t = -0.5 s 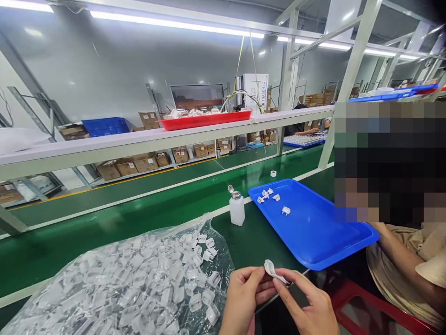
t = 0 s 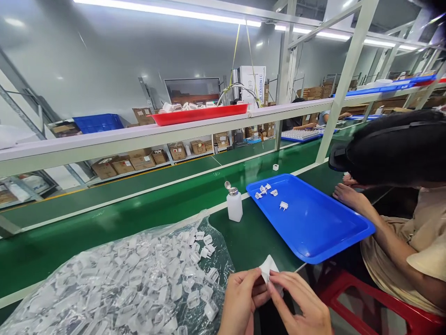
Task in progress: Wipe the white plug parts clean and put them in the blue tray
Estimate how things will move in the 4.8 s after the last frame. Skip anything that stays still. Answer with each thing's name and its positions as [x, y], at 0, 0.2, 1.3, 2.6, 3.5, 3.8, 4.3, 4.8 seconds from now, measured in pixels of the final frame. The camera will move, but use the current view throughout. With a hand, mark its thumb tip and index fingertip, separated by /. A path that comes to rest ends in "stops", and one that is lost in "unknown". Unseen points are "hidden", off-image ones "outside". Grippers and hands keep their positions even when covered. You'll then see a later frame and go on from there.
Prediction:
white wiping cloth: [269, 270] [269, 274] [268, 273] [272, 216] [264, 216] [261, 215] stops
white pump bottle with metal lid: [234, 206] [234, 206] [234, 206] [241, 199] [239, 198] [237, 197] [235, 196] [234, 198]
left hand: [264, 265]/[270, 275] [264, 270]/[272, 280] [269, 266]/[267, 267] [236, 209]/[242, 196] [235, 201]/[244, 198] stops
right hand: [275, 288]/[270, 280] [278, 286]/[273, 280] [281, 266]/[271, 256] [275, 210]/[271, 210] [273, 204]/[265, 203] [269, 204]/[262, 202] unknown

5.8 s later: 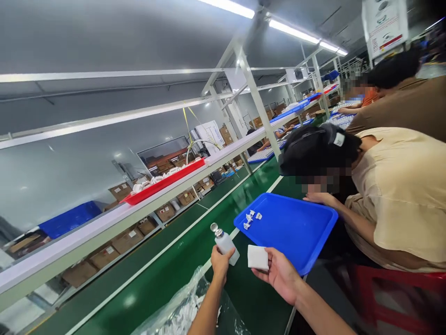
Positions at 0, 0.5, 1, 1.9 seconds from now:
white wiping cloth: [258, 258] [275, 304] [276, 314] hidden
left hand: [229, 244]/[225, 242] [226, 326]/[226, 316] outside/[264, 332] outside/[259, 327]
right hand: [262, 243]/[256, 247] [278, 296]/[273, 289] [276, 302]/[277, 306] unknown

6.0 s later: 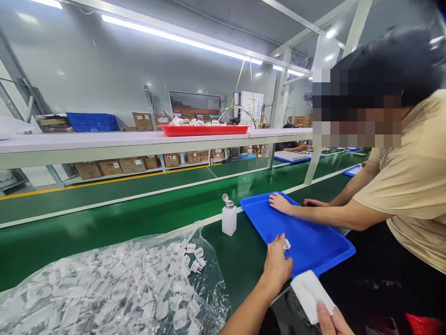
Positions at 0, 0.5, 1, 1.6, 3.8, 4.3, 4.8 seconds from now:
white wiping cloth: hidden hidden [271, 291] [246, 293] hidden hidden [254, 283]
white two-pin plug part: hidden [192, 260] [241, 294] [240, 298] hidden hidden [231, 302]
left hand: [289, 261]/[288, 237] [195, 278]/[206, 263] [241, 289]/[242, 289] [236, 307]/[247, 295] unknown

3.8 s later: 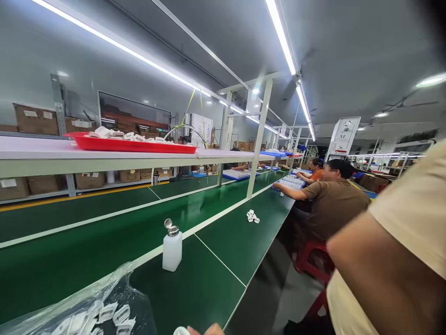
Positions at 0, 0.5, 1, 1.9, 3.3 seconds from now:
white wiping cloth: hidden hidden [194, 333] outside outside

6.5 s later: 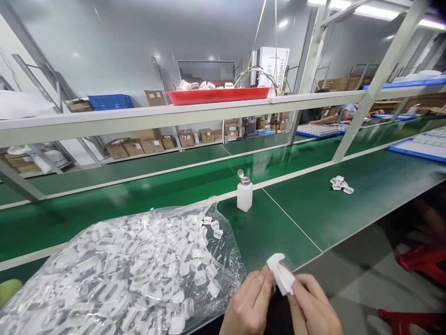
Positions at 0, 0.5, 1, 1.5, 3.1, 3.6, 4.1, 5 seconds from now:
white wiping cloth: [282, 274] [288, 268] [282, 272] [273, 262] hidden hidden [277, 279] [279, 270]
white two-pin plug part: [258, 254] [255, 248] stops
white two-pin plug part: hidden hidden [216, 228] [253, 272] [257, 276] [253, 277] stops
left hand: [265, 289]/[276, 271] [246, 261]/[251, 232] [222, 239]/[225, 230] [254, 280]/[257, 264] [264, 285]/[252, 274] [264, 287]/[251, 279] stops

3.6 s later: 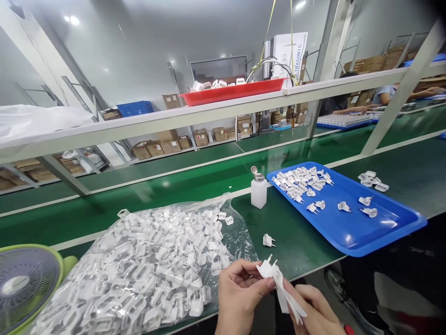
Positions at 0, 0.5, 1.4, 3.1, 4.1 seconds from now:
white wiping cloth: hidden [293, 274] [294, 265] [294, 266] [283, 273]
white two-pin plug part: [266, 269] [271, 271] [269, 271] [270, 278] [272, 272]
left hand: [277, 279]/[265, 271] [282, 282]/[267, 271] [279, 281]/[266, 273] [268, 277]/[272, 282] [275, 272]/[270, 276]

